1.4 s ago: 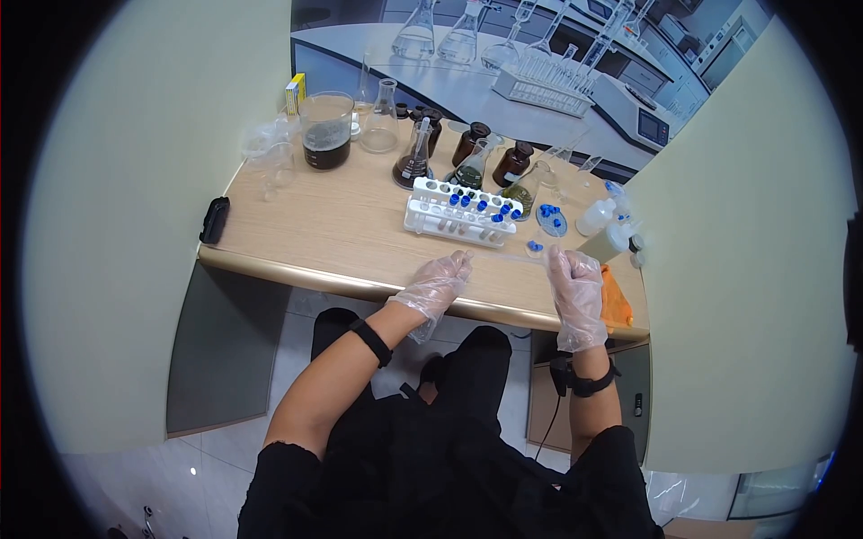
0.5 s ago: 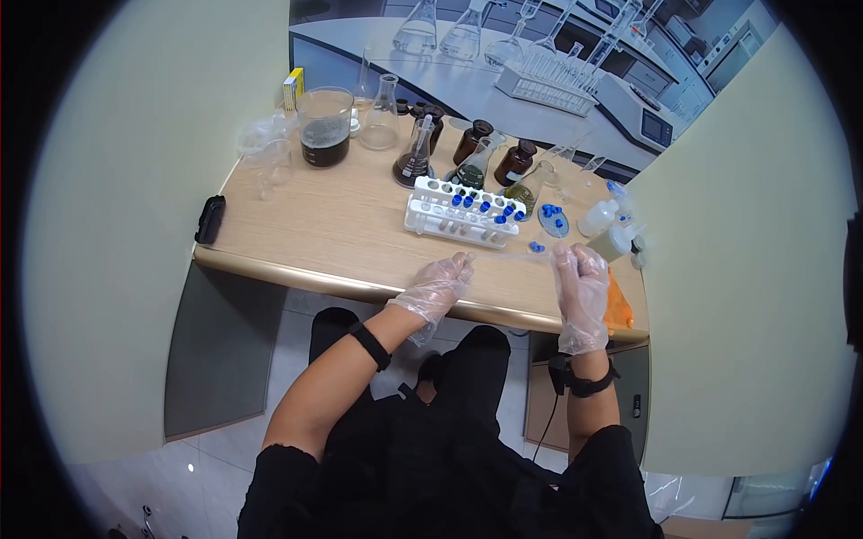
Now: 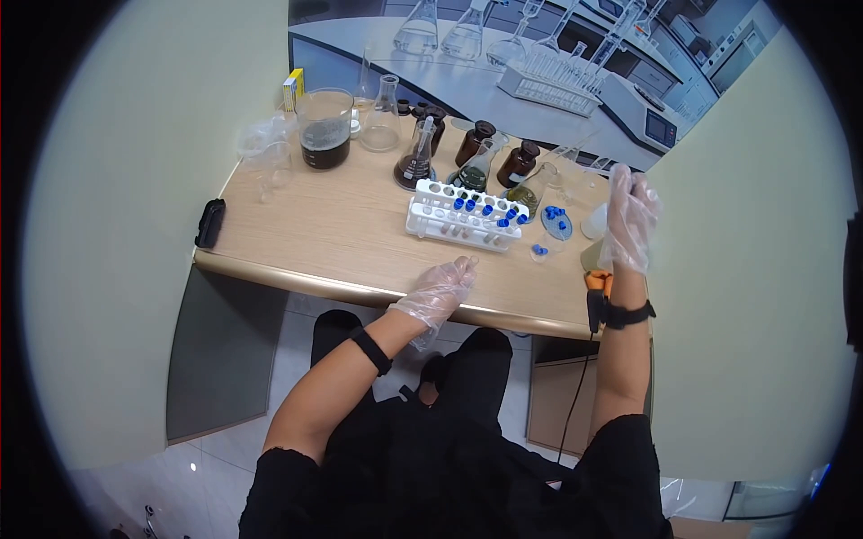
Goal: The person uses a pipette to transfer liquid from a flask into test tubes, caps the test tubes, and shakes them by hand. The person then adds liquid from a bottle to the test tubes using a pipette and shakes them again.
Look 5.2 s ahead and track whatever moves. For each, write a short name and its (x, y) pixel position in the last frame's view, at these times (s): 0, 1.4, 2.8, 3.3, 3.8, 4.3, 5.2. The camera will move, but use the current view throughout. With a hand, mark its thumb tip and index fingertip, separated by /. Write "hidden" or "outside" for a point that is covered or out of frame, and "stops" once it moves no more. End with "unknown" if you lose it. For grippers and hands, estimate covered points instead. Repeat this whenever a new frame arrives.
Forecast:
clear plastic pipette: (583, 168) (557, 163) stops
right hand: (620, 173)/(624, 183) (539, 257)/(545, 254) (541, 255)/(549, 252) (544, 248)/(552, 247) (543, 250)/(552, 249) (551, 235)/(555, 237) (475, 259)/(478, 256)

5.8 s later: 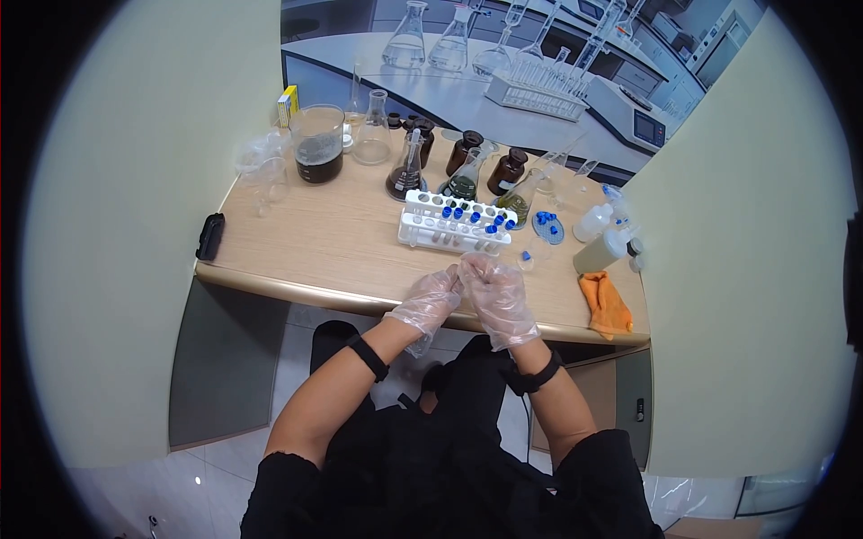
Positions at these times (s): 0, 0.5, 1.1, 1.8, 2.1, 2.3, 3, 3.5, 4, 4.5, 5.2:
clear test tube: (456, 275) hidden hidden hidden hidden hidden (448, 262) (442, 260) (431, 232) (433, 217) (431, 224)
blue test tube cap: hidden hidden hidden hidden hidden hidden (459, 253) (453, 251) (446, 215) (438, 202) (434, 205)
left hand: (464, 287)/(463, 273) (462, 287)/(465, 278) (469, 294)/(473, 274) (470, 294)/(468, 276) (462, 294)/(468, 273) (458, 293)/(461, 276) (452, 276)/(452, 278) (446, 273)/(439, 276) (412, 254)/(418, 255) (394, 254)/(412, 275) (398, 262)/(412, 280)
right hand: (465, 269)/(465, 260) (464, 270)/(464, 266) (474, 281)/(469, 271) (464, 281)/(463, 281) (462, 276)/(466, 278) (457, 277)/(460, 277) (470, 255)/(461, 249) (457, 251)/(454, 252) (458, 192)/(464, 188) (434, 204)/(439, 203) (426, 207)/(428, 202)

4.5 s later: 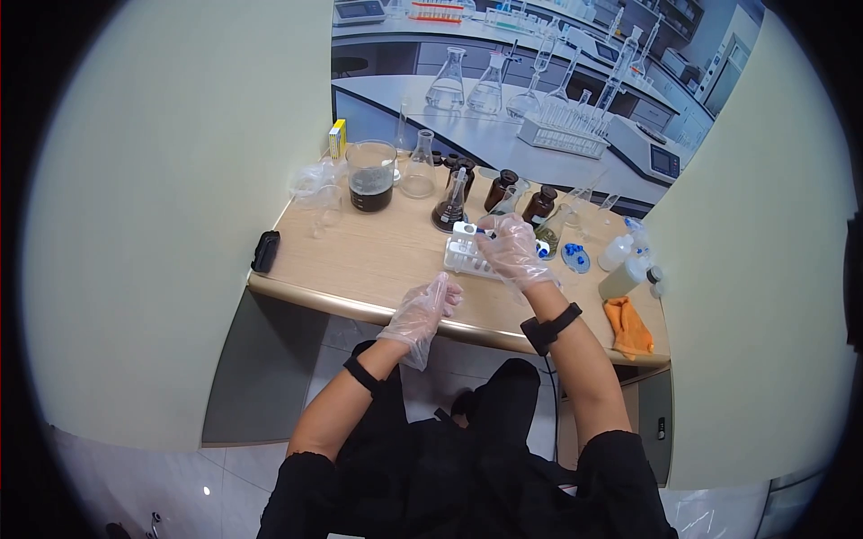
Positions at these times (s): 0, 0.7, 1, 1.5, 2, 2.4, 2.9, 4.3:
clear test tube: hidden hidden hidden (463, 271) (478, 294) stops
clear plastic pipette: (514, 195) (514, 195) (514, 195) (514, 195) (514, 195) (515, 191) (514, 191) (531, 188)
left hand: (446, 275)/(458, 295) (448, 282)/(459, 299) (448, 284)/(456, 300) (464, 284)/(462, 267) (484, 297)/(483, 294) stops
right hand: (480, 234)/(484, 233) (473, 236)/(474, 232) (469, 238)/(472, 236) (470, 274)/(475, 268) (527, 218)/(528, 219) (519, 184)/(531, 190) (516, 186)/(524, 191) (548, 174)/(559, 189)

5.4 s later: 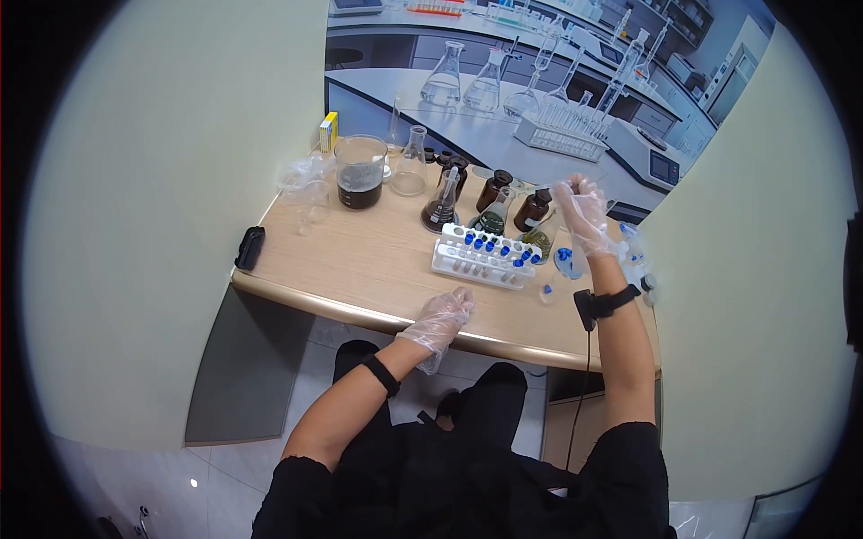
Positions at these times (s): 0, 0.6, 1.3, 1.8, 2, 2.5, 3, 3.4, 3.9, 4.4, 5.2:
clear plastic pipette: (533, 195) (519, 279) (511, 285) (514, 286) (514, 288) (515, 288) (528, 272) (564, 195) (529, 190) (528, 191) (554, 187)
right hand: (557, 187)/(569, 184) (555, 270)/(561, 273) (538, 279)/(546, 286) (542, 279)/(556, 301) (540, 282)/(556, 302) (542, 286)/(550, 295) (551, 263)/(557, 276) (595, 173)/(604, 181) (551, 189)/(558, 190) (549, 189)/(556, 190) (579, 166)/(592, 188)

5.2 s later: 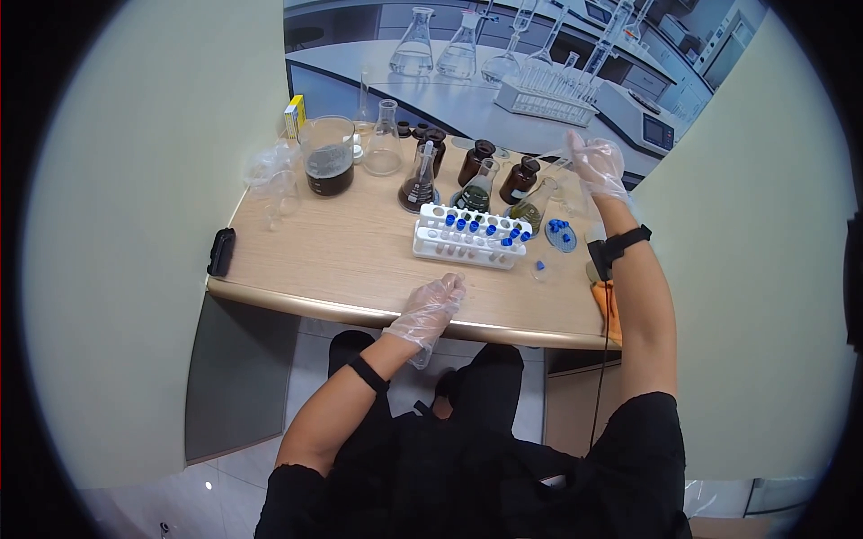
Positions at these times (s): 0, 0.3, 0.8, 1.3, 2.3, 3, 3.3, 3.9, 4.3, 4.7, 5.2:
clear plastic pipette: (542, 156) (575, 177) (521, 275) (511, 280) (511, 285) (513, 288) (513, 289) (513, 290) (513, 288) (514, 288) (520, 282)
right hand: (569, 132)/(584, 156) (609, 168)/(613, 202) (564, 259)/(577, 297) (550, 271)/(567, 304) (548, 280)/(565, 310) (547, 291)/(554, 300) (544, 294)/(553, 302) (545, 296)/(553, 295) (545, 293)/(552, 296) (546, 288)/(554, 299) (553, 277)/(558, 288)

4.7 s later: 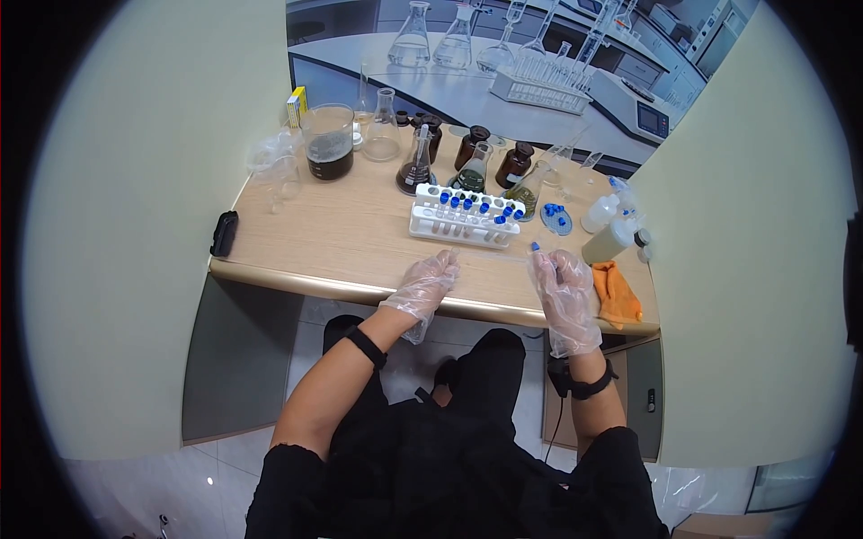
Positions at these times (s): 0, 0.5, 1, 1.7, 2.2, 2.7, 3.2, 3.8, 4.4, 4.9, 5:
clear plastic pipette: (506, 259) (511, 253) (518, 114) (490, 141) (491, 135) (509, 126) (515, 127) (543, 127) (524, 238) (508, 249) (508, 249)
right hand: (537, 258)/(546, 270) (544, 247)/(549, 259) (541, 100)/(554, 107) (490, 124)/(497, 130) (496, 119)/(506, 127) (526, 116)/(536, 122) (533, 120)/(540, 125) (574, 113)/(576, 134) (558, 221)/(563, 253) (542, 238)/(554, 270) (541, 238)/(554, 272)

